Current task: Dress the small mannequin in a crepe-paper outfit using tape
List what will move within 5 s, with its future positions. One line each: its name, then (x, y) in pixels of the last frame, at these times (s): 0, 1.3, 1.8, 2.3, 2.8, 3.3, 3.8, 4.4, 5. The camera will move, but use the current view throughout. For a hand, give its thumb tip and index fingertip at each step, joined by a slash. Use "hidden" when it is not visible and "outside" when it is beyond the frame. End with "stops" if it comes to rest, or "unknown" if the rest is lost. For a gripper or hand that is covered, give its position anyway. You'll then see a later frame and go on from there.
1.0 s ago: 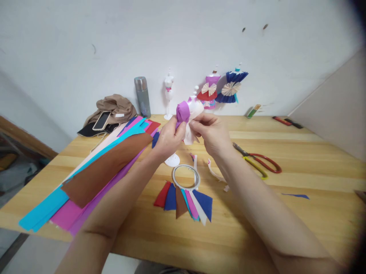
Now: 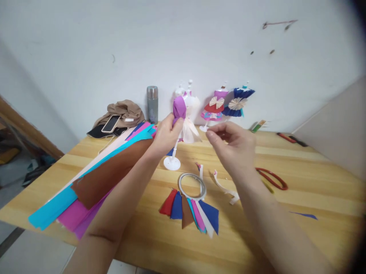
small white mannequin in purple and cream paper dress: hidden (176, 115) (178, 116) (180, 117) (200, 129) (204, 133) stops
right hand: (204, 132)/(206, 136) (193, 188)/(195, 195) (184, 175)/(183, 180) (193, 157)/(192, 162) (204, 132)/(200, 126) (201, 136)/(198, 134) (200, 132)/(194, 131) (201, 133)/(196, 130) (203, 133)/(200, 131)

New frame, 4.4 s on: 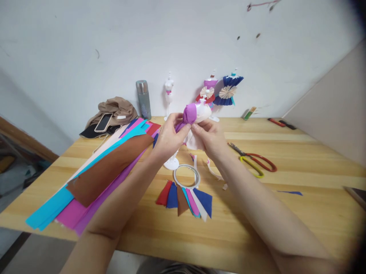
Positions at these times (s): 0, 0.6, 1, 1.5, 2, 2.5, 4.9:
small white mannequin in purple and cream paper dress: (192, 125) (192, 123) (193, 125) (194, 125) (193, 126) (194, 122) (200, 166)
multicolored crepe-paper skirt strip: (185, 199) (185, 199) (185, 199) (185, 199) (185, 199) (195, 184) (163, 198)
white tape roll: (186, 176) (186, 176) (186, 176) (186, 176) (186, 176) hidden (186, 195)
left hand: (190, 124)/(187, 117) (193, 125)/(188, 114) (166, 148)/(166, 153) (162, 179)/(166, 183) (164, 179)/(163, 183) (175, 166)/(174, 168) (163, 182)/(161, 183)
right hand: (188, 123)/(184, 122) (191, 124)/(188, 122) (194, 124)/(193, 120) (192, 125)/(192, 121) (191, 126)/(191, 121) (194, 122)/(193, 117) (202, 157)/(198, 158)

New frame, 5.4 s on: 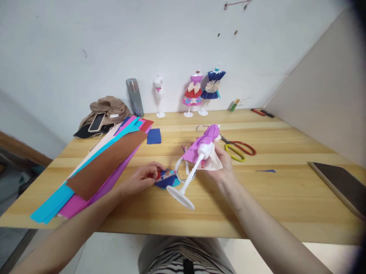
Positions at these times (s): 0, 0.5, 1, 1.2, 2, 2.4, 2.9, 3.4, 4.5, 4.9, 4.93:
small white mannequin in purple and cream paper dress: (204, 149) (203, 146) (181, 127) (166, 130) (162, 132) (167, 138) (165, 139) stops
multicolored crepe-paper skirt strip: (167, 180) (170, 194) (185, 208) (182, 197) (189, 195) (172, 167) (166, 168) (159, 163) stops
white tape roll: (185, 169) (187, 167) (187, 167) (192, 178) (196, 178) (187, 174) (178, 170) (170, 167) hidden hidden hidden
left hand: (156, 182)/(151, 182) (149, 196)/(145, 197) (172, 204)/(170, 208) (174, 174)/(171, 179) (178, 168)/(173, 177) (159, 146)/(156, 154) (157, 145)/(154, 155) (150, 140)/(150, 146) stops
right hand: (207, 140)/(205, 139) (208, 138)/(206, 138) (182, 122)/(183, 125) (166, 127)/(168, 127) (165, 131)/(164, 129) (161, 144)/(160, 139) stops

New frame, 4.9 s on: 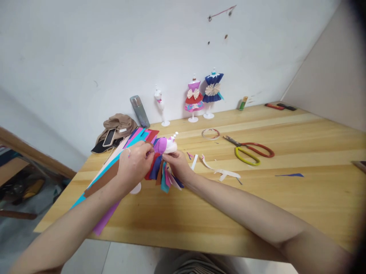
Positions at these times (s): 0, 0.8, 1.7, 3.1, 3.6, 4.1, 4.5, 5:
left hand: (151, 150)/(151, 155) (150, 150)/(151, 151) (152, 152)/(154, 157) (156, 152)/(152, 154) (154, 146)/(151, 143) (162, 154)/(160, 147) (162, 154)/(160, 151) (163, 156)/(162, 150)

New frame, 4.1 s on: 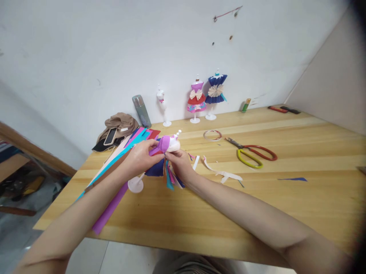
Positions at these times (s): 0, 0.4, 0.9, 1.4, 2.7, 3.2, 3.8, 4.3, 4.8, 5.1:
small white mannequin in purple and cream paper dress: (164, 148) (164, 148) (165, 149) (164, 148) (161, 132) (153, 127) (154, 126) (153, 126) (158, 128) (160, 129)
multicolored crepe-paper skirt strip: (164, 169) (164, 169) (166, 168) (164, 168) (161, 152) (155, 146) (156, 143) (158, 144) (163, 146) (168, 145)
white tape roll: hidden hidden hidden hidden (184, 164) (184, 168) (178, 165) (180, 162) (186, 160) (197, 162)
left hand: (164, 154)/(162, 147) (164, 153)/(161, 151) (164, 155)/(164, 150) (161, 153)/(158, 152) (162, 137)/(162, 126) (154, 131)/(152, 120) (154, 129)/(152, 121) (156, 129)/(153, 124) (159, 130)/(155, 126) (161, 131)/(157, 128)
right hand: (163, 154)/(161, 149) (163, 154)/(161, 149) (164, 154)/(162, 148) (163, 153)/(162, 149) (178, 133)/(175, 133) (167, 156)/(170, 159) (166, 150)/(174, 148) (171, 146)/(174, 144) (175, 145)/(177, 146) (179, 141)/(185, 145)

